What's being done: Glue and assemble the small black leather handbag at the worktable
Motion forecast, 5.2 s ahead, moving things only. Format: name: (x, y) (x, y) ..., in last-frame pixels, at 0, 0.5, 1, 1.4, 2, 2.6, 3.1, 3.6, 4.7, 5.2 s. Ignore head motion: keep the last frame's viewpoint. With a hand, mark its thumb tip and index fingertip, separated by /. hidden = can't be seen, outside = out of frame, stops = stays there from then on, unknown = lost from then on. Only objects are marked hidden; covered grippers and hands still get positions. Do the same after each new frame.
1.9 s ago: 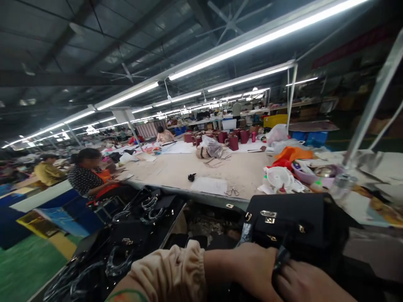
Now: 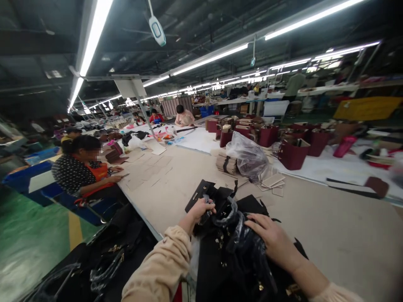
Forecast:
bunch of black handbags: (242, 256) (235, 230) (236, 230) (236, 237) (235, 235) (255, 247) (257, 253) (258, 252) (271, 264) (269, 267)
small black leather handbag: (201, 198) (178, 180) (165, 192) (156, 192) stops
small black leather handbag: hidden (220, 195) (220, 195) (219, 192) (172, 191) (181, 180) (181, 180) (181, 180) (181, 180) hidden
small black leather handbag: hidden (211, 230) (209, 226) (209, 232) (209, 229) (212, 235) (177, 210) (196, 179) (201, 171) (201, 171)
small black leather handbag: hidden hidden hidden hidden hidden hidden hidden hidden (215, 207) (203, 211)
left hand: (216, 205)/(213, 203) (170, 179)/(169, 185) (164, 204)/(157, 201) (231, 207)/(237, 205) (159, 208)/(155, 212) (214, 219)/(213, 217) (152, 183)/(155, 183) (168, 165)/(172, 165) (197, 181)/(200, 184) unknown
right hand: (256, 232)/(245, 224) (265, 244)/(257, 228) (264, 248)/(259, 231) (268, 249)/(263, 233) (262, 233)/(254, 223) (267, 238)/(259, 222) (275, 245)/(267, 235) (273, 245)/(266, 236) (264, 238)/(257, 223) (277, 249)/(269, 239)

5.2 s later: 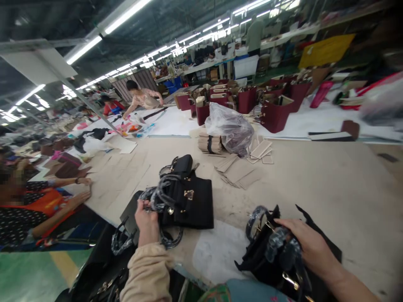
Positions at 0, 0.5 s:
bunch of black handbags: (283, 256) (289, 263)
small black leather handbag: (197, 216) (184, 226)
right hand: (287, 232)/(277, 223) (298, 235)/(287, 225)

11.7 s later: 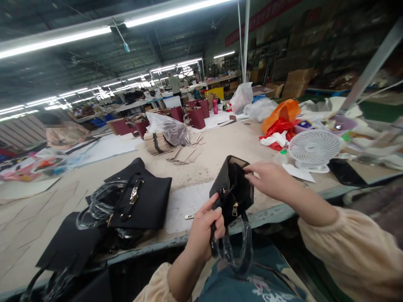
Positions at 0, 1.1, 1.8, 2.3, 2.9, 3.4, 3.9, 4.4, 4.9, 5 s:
small black leather handbag: (232, 191) (228, 179) (233, 175) (235, 174) (234, 180) (235, 181) (225, 183) (227, 184) (222, 182) (222, 183)
left hand: (222, 208)/(218, 195) (226, 185)/(223, 181) (223, 174)/(219, 180) (222, 161)/(217, 166) (226, 168)/(240, 158) (233, 160)/(238, 157) (228, 166)/(230, 169) (225, 176)/(226, 175) (218, 170)/(219, 170) (219, 169)/(220, 170)
right hand: (248, 180)/(244, 181) (238, 179)/(242, 178) (249, 192)/(245, 196) (252, 174)/(248, 177) (241, 164)/(236, 164) (249, 168)/(244, 170) (242, 173)/(241, 174) (239, 174)/(234, 173) (231, 174)/(228, 173) (231, 177)/(228, 177)

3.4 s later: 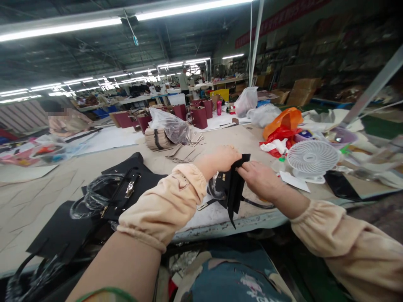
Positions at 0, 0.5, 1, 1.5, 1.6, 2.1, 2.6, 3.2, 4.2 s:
small black leather handbag: (230, 185) (221, 185) (222, 187) (218, 184) (217, 185) (217, 187) (199, 216) (202, 217) (196, 223)
left hand: (231, 164)/(236, 161) (225, 169)/(227, 172) (221, 179)/(222, 178) (215, 172)/(216, 172) (216, 171)/(217, 172) (217, 179)/(219, 178) (202, 218)/(203, 217) (211, 235)/(209, 230) (206, 233)/(206, 245)
right hand: (245, 173)/(240, 175) (238, 178)/(237, 179) (235, 178)/(230, 177) (227, 178)/(224, 176) (226, 181)/(224, 180) (227, 180)/(225, 182) (218, 208)/(217, 211) (219, 213)/(220, 218) (215, 226)/(210, 223)

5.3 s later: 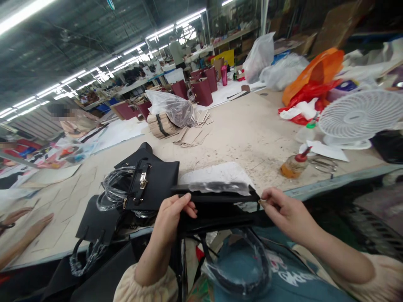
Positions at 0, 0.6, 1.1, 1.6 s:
small black leather handbag: (214, 210) (211, 200) (221, 200) (231, 207)
left hand: (193, 197)/(196, 216) (192, 202)/(192, 217) (184, 194)/(189, 197) (189, 215)/(194, 217)
right hand: (262, 205)/(262, 205) (265, 207)/(261, 201) (248, 232)/(238, 212) (268, 216)/(265, 224)

